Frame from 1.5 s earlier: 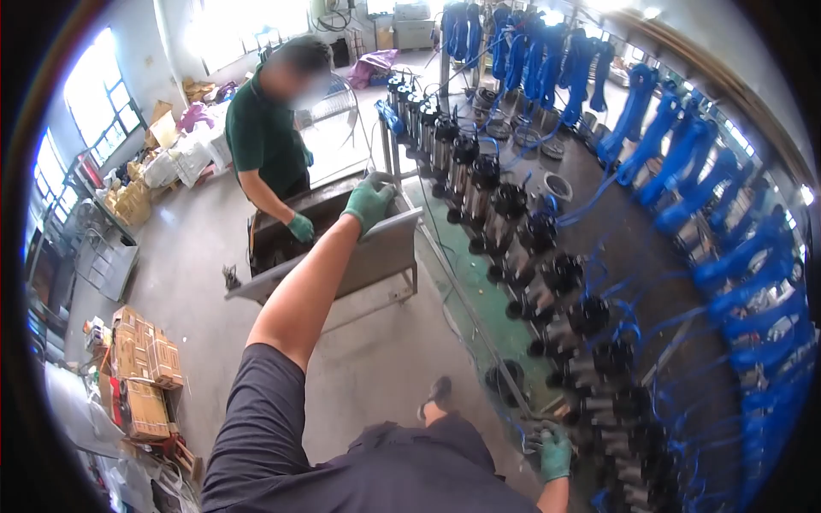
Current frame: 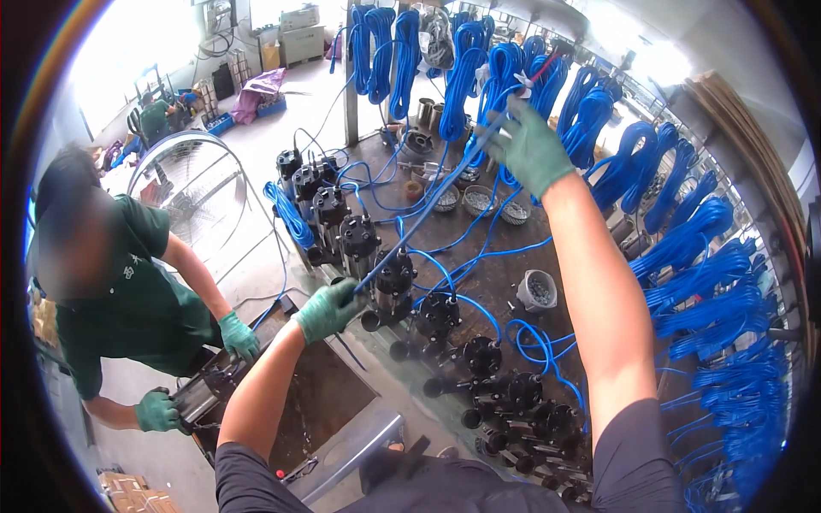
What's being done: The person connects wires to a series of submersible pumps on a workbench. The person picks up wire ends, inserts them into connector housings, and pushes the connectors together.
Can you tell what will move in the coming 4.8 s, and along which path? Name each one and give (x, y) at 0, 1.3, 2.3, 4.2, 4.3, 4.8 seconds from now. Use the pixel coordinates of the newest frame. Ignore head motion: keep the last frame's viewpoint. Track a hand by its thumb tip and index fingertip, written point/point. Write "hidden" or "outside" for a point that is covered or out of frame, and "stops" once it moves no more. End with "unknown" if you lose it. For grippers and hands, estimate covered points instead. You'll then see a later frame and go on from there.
black test socket with red and black leads: (552, 62) (634, 199) (537, 190) (574, 179) (568, 179) (595, 129)
blue coiled cable with plug: (503, 83) (527, 107) (537, 92) (524, 157) (518, 155) (523, 142)
left hand: (362, 303)/(364, 298) (490, 131)/(489, 125) (535, 136)/(527, 152) (417, 293)/(416, 280) (438, 313)/(430, 291) (440, 251)/(443, 240)
right hand: (514, 99)/(501, 105) (639, 216)/(616, 195) (539, 202)/(529, 197) (574, 177)/(565, 174) (570, 184)/(561, 176) (598, 161)/(590, 130)

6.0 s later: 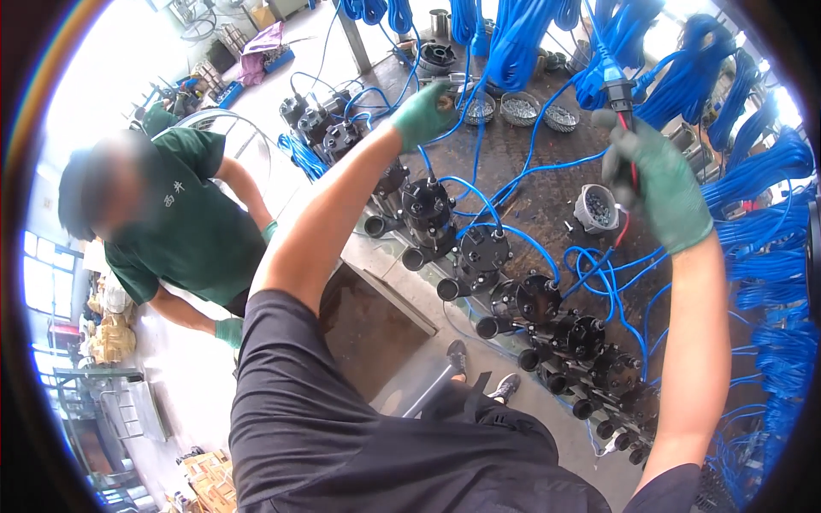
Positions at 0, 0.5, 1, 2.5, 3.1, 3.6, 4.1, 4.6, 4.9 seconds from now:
black test socket with red and black leads: (618, 96) (584, 95) (584, 95) (570, 88) (564, 110) (599, 169) (641, 150) (640, 145) (631, 140)
blue coiled cable with plug: (520, 41) (588, 92) (568, 80) (587, 14) outside outside stops
blue coiled cable with plug: (618, 45) (618, 45) (618, 45) (618, 45) (618, 45) (618, 45) (695, 33) (704, 31) (684, 24)
left hand: (458, 116)/(453, 89) (453, 181)/(427, 183) (446, 186)/(432, 196) (442, 168)/(427, 179) (576, 53)/(572, 80) (557, 32)/(536, 11) (641, 64)/(633, 77) (642, 93)/(640, 78) (619, 73)/(633, 80)
right hand: (621, 130)/(600, 127) (588, 223)/(571, 177) (586, 243)/(587, 197) (569, 177)/(567, 161) (583, 62)/(559, 90) (600, 167)/(581, 163) (645, 149)/(619, 149) (644, 137)/(620, 149) (635, 124)/(609, 123)

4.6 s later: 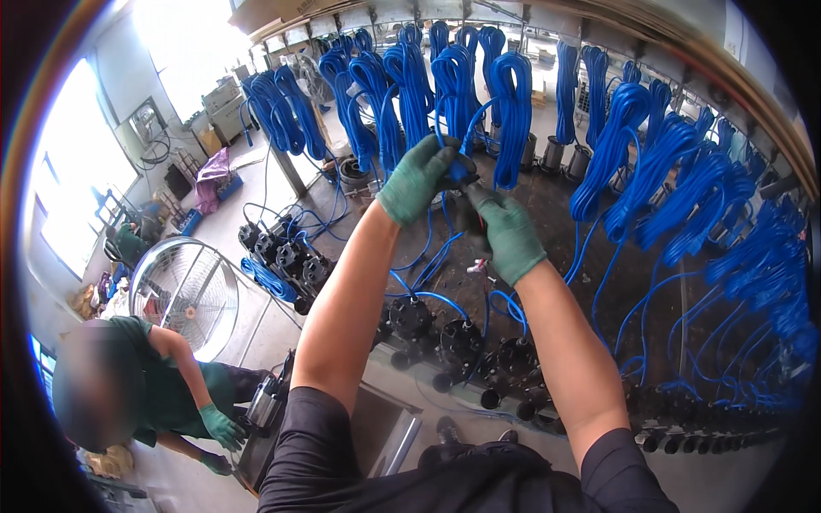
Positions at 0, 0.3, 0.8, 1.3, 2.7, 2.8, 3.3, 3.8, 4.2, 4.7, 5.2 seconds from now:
black test socket with red and black leads: (472, 192) (466, 192) (485, 184) (475, 197) (506, 191) (506, 191) (495, 196) (499, 197) (479, 197) stops
blue coiled cable with plug: (454, 92) (454, 92) (452, 130) (444, 138) (442, 158) (437, 164) (409, 150) (410, 161) (438, 166) (461, 181) (462, 151)
left hand: (456, 156)/(461, 143) (447, 148)/(461, 147) (333, 203)/(344, 206) (409, 281)/(408, 277) (436, 211)/(439, 182) (427, 216)/(427, 198) (308, 171)/(308, 182) (406, 153)/(403, 121) (409, 310)/(389, 300) (418, 303)/(413, 304) (416, 284)/(408, 292)
right hand: (471, 186)/(460, 202) (461, 180)/(448, 188) (492, 217)/(477, 210) (511, 297)/(487, 269) (548, 311)/(521, 283) (543, 313)/(517, 284) (530, 317)/(512, 284) (524, 313)/(506, 283) (498, 326)/(490, 303) (503, 336)/(493, 318) (504, 337)/(496, 317)

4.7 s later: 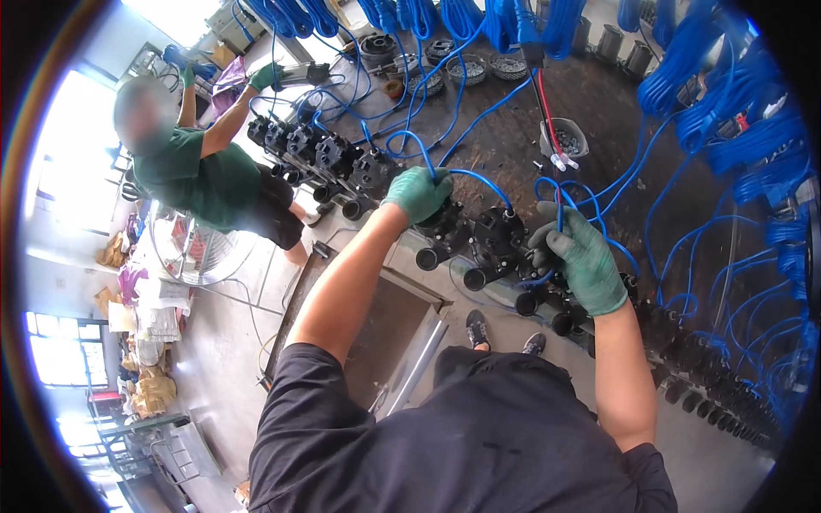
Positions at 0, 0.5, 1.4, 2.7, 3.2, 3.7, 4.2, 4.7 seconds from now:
black test socket with red and black leads: (532, 54) (529, 58) (502, 54) (619, 96) (612, 62) (656, 67) (626, 75) (618, 77)
blue coiled cable with plug: (503, 26) outside outside outside stops
blue coiled cable with plug: (562, 28) (562, 28) (562, 28) outside outside outside outside (568, 21)
left hand: (450, 184)/(444, 185) (447, 161)/(439, 171) (491, 7)/(490, 14) outside/(580, 11) (610, 8)/(601, 29) outside/(526, 10) (448, 108)/(454, 108) (496, 139)/(494, 116)
right hand: (552, 235)/(542, 210) (553, 237)/(545, 209) (535, 17)/(491, 28) (605, 94)/(598, 95) (597, 57)/(596, 78) (657, 83)/(633, 74) (637, 145)/(606, 124) (631, 166)/(601, 151)

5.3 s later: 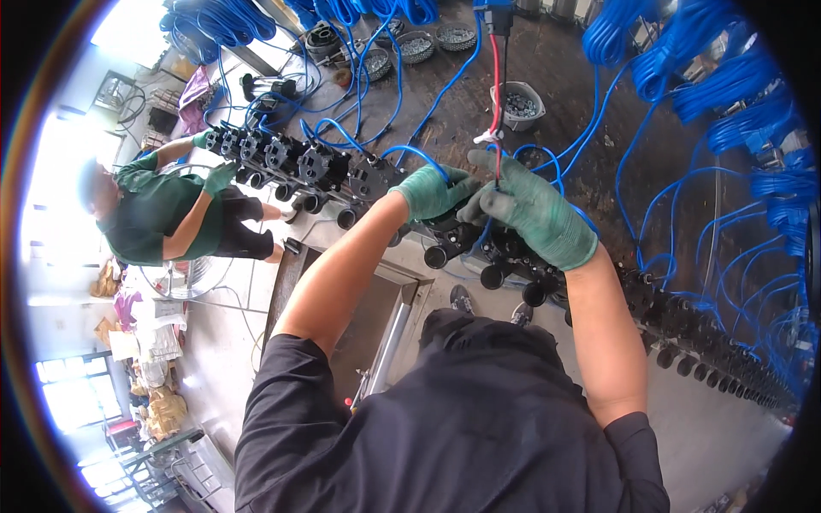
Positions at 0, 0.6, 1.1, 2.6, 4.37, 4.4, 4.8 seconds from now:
black test socket with red and black leads: (498, 22) (513, 12) (505, 35) (542, 30) (728, 126) (719, 119) (705, 103)
blue coiled cable with plug: (488, 5) outside outside outside outside stops
left hand: (472, 184)/(467, 196) (458, 177)/(451, 186) (460, 174)/(449, 179) (555, 56)/(560, 69) (725, 61)/(708, 65) (725, 60)/(707, 65) (705, 46)/(697, 56)
right hand: (485, 203)/(472, 165) (533, 229)/(507, 184) (494, 307)/(482, 283) (544, 5)/(521, 22) (727, 133)/(718, 144) (719, 124)/(712, 138) (708, 102)/(699, 116)

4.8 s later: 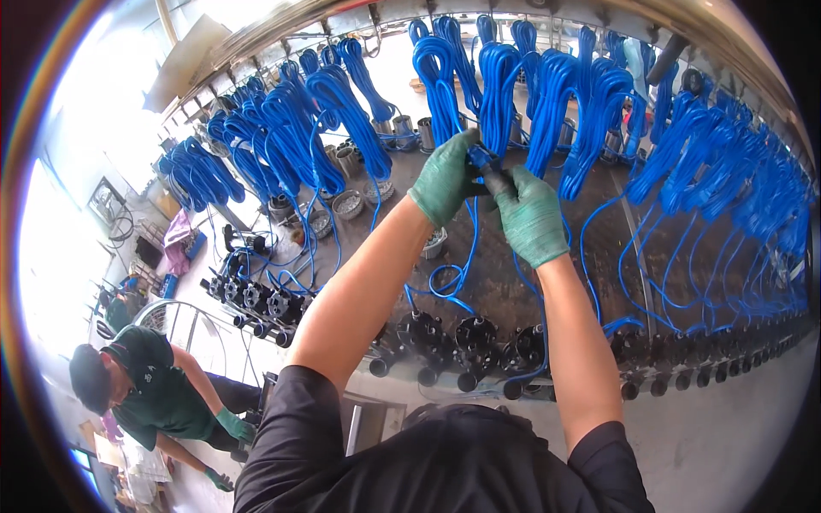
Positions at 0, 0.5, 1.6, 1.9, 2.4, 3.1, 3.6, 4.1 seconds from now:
black test socket with red and black leads: (494, 174) (480, 179) (494, 185) (489, 188) (482, 187) (466, 192) (464, 195) (472, 171)
blue coiled cable with plug: (437, 87) (437, 98) (451, 159) (448, 163) (455, 171) (450, 122) (441, 103) (445, 85)
left hand: (478, 134)/(488, 142) (441, 141)/(461, 162) (423, 311)/(418, 319) (418, 313)/(415, 321) (417, 314)/(413, 322) (414, 308)/(407, 312) (442, 183)/(453, 177) (471, 144)/(486, 153)
right hand: (490, 174)/(498, 186) (482, 185)/(477, 190) (515, 319)/(524, 297) (512, 324)/(520, 303) (506, 325)/(515, 308) (500, 331)/(507, 308) (496, 335)/(497, 308) (457, 172)/(466, 166)

